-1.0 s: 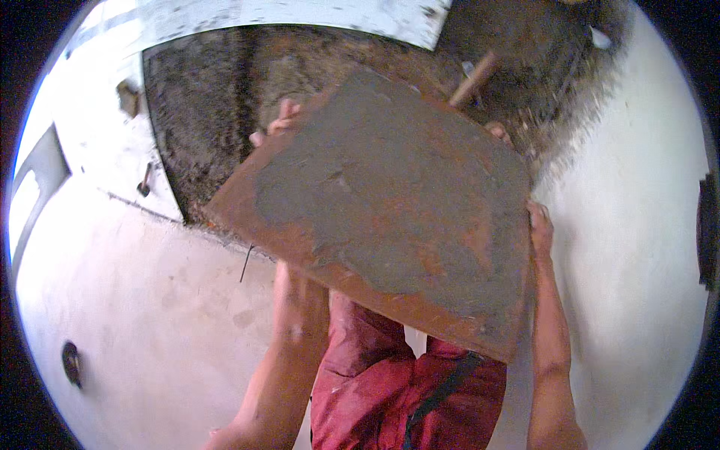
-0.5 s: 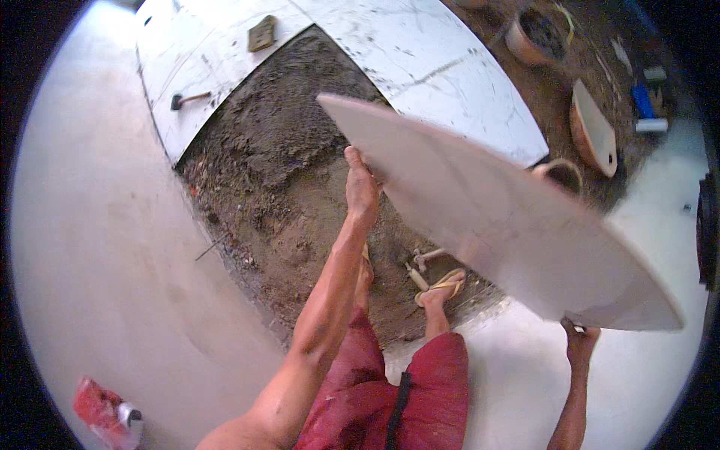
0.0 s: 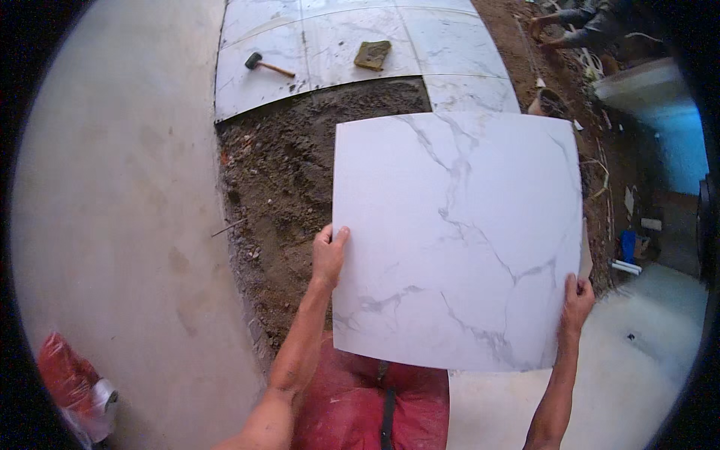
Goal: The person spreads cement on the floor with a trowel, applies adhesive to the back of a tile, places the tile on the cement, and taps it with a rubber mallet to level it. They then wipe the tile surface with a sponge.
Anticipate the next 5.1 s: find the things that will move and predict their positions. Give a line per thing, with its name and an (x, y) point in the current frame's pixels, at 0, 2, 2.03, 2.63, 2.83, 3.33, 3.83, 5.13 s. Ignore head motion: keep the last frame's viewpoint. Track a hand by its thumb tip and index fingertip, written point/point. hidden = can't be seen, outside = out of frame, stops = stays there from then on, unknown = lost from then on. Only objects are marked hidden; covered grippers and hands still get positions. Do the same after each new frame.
white marble-pattern tile: (456, 238) (359, 149) (359, 151) (362, 143) stops
rubber mallet with wooden handle: (266, 65) (266, 65) (266, 65) (266, 65) (266, 65) (266, 65) (237, 82) (426, 88)
left hand: (346, 227)/(349, 225) (304, 150)/(303, 151) (303, 150)/(302, 152) (301, 156)/(289, 146) (304, 157)/(295, 146) (273, 108)/(265, 99) (270, 78)/(265, 77) (355, 151)/(348, 120)
right hand: (570, 277)/(570, 283) (423, 143)/(429, 144) (422, 143)/(429, 143) (424, 137)/(425, 130) (417, 142)/(420, 132) (452, 233)/(452, 227) (406, 238)/(412, 238) (412, 112)/(410, 109)

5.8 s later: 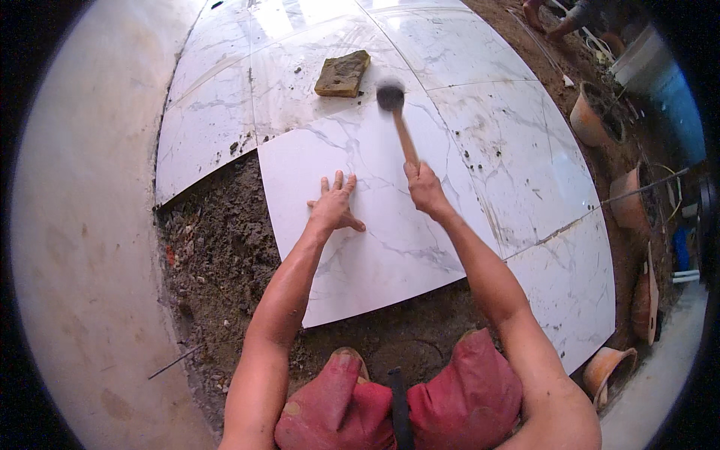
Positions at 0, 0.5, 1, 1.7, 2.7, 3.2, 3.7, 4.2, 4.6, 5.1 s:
rubber mallet with wooden handle: (401, 126) (407, 99) (364, 126) (328, 106) (367, 196) (380, 208) (458, 273) (444, 249) (449, 262) (416, 227)
left hand: (360, 234)/(353, 176) (361, 231)/(355, 175) (366, 230)/(357, 175) (319, 221)/(292, 179) (305, 257)/(288, 212) (306, 257)/(287, 210) (303, 253)/(288, 209) (304, 251)/(287, 207) (303, 244)/(273, 211) (299, 245)/(272, 211)
right hand: (405, 157)/(413, 168) (413, 154)/(416, 158) (384, 165)/(394, 174) (349, 165)/(354, 169) (375, 230)/(385, 224) (404, 263)/(410, 254) (448, 301)/(449, 296) (449, 301)/(444, 306) (465, 281)/(451, 293) (427, 282)/(434, 272)

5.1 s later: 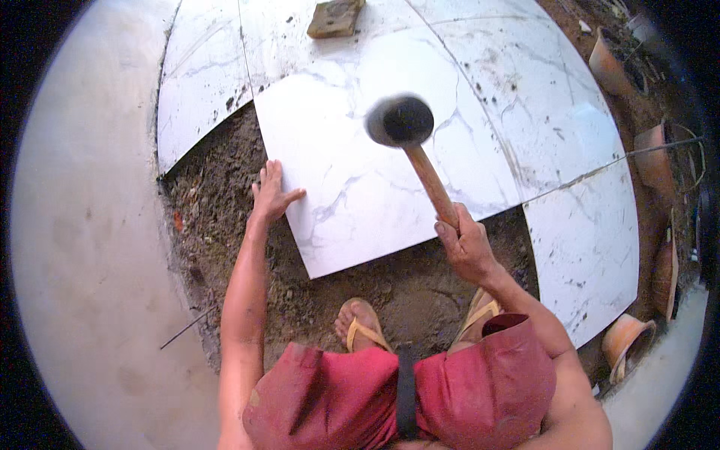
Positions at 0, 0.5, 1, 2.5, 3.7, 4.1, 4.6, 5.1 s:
rubber mallet with wooden handle: (419, 160) (435, 158) (370, 153) (421, 208) (411, 185) (358, 146) (313, 81) (276, 49)
left hand: (303, 193)/(273, 161) (304, 193)/(275, 159) (307, 193)/(279, 157) (296, 190)/(273, 156) (307, 193)/(289, 169) (301, 176)/(283, 153) unknown
right hand: (438, 226)/(446, 215) (424, 220)/(435, 199) (407, 193)/(416, 186) (431, 248)/(437, 240) (425, 225)/(439, 210) (386, 187)/(398, 172) (349, 140)/(357, 130) (316, 124)/(322, 119)

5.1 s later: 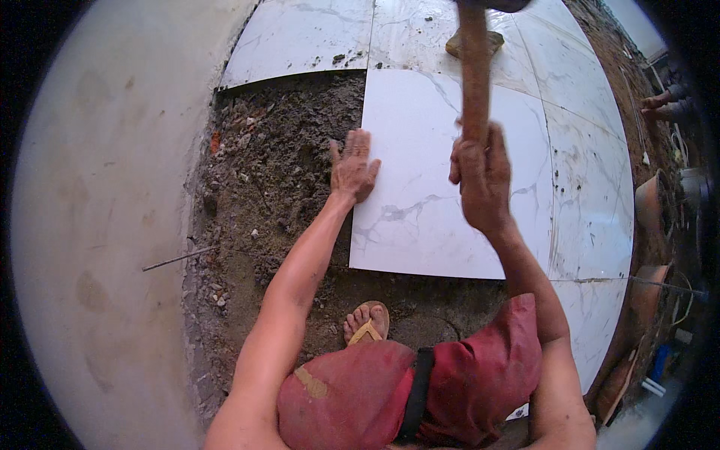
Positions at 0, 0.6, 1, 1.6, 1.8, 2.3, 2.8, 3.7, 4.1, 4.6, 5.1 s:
rubber mallet with wooden handle: (475, 62) (435, 174) (433, 198) (450, 237) (463, 253) (487, 282) (545, 217) (409, 147) (409, 127) (479, 132) (500, 198)
left hand: (376, 160)/(362, 130) (359, 157)/(345, 131) (354, 157)/(345, 132) (340, 158)/(335, 137) (338, 154)/(331, 134) unknown
right hand: (473, 146)/(470, 141) (443, 218)/(452, 214) (446, 247)/(446, 246) (467, 293)/(474, 279) (469, 312)/(479, 302) (485, 328)/(487, 320) (504, 267)/(510, 256) (426, 189)/(435, 188) (425, 175)/(432, 179) (473, 226)/(461, 229) (481, 270)/(490, 255)

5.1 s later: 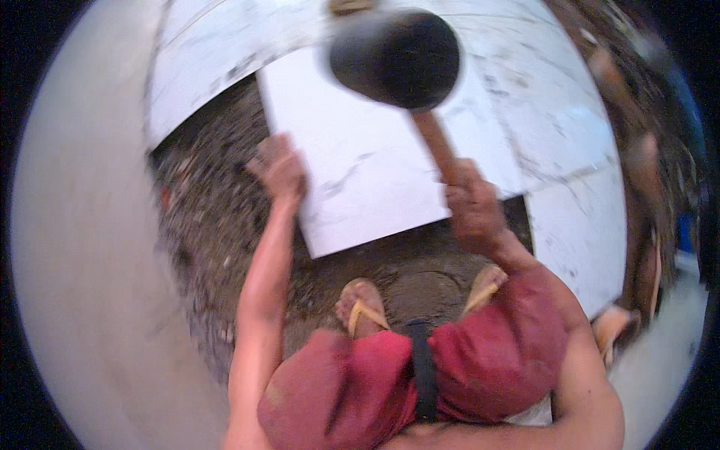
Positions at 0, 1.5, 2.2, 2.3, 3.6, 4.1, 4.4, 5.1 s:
rubber mallet with wooden handle: (421, 110) (444, 219) (416, 185) (413, 179) (322, 84) (295, 106) (316, 91) outside
left hand: (293, 153)/(279, 134) (281, 160)/(267, 142) (280, 162)/(266, 145) (281, 161)/(267, 143) (287, 150)/(273, 133) (288, 148)/(244, 140) (288, 148)/(246, 141) (292, 142)/(264, 123)
right hand: (437, 190)/(441, 171) (445, 232)/(452, 218) (440, 223)/(447, 213) (437, 218)/(446, 210) (352, 132)/(364, 136) (321, 128)/(332, 122) (338, 139)/(346, 126) (421, 85)/(414, 84)

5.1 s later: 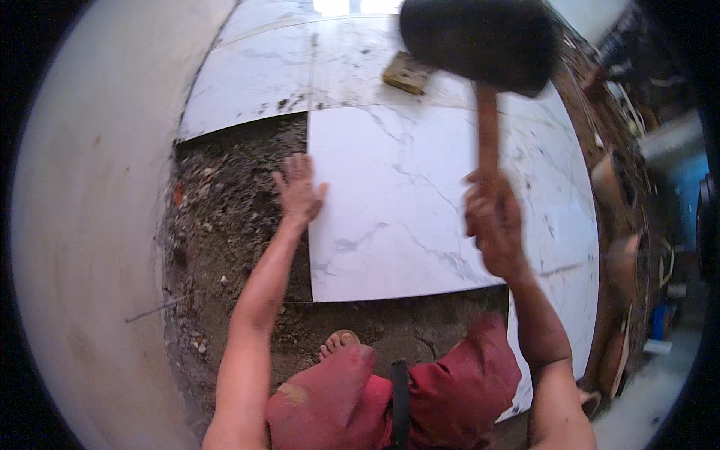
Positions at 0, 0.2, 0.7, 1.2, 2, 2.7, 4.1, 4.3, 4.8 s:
rubber mallet with wooden handle: (485, 101) (476, 63) (432, 209) (491, 195) (469, 277) (474, 228) (388, 243) stops
left hand: (329, 187)/(311, 159) (353, 204)/(341, 178) (352, 208)/(345, 180) unknown
right hand: (479, 199)/(470, 193) (460, 128)/(446, 131) (451, 227)/(459, 226) (505, 230)/(501, 224) (467, 305)/(476, 295) (481, 293)/(490, 279) (477, 173)/(491, 153) (470, 128)/(482, 113) (460, 199)/(461, 178)

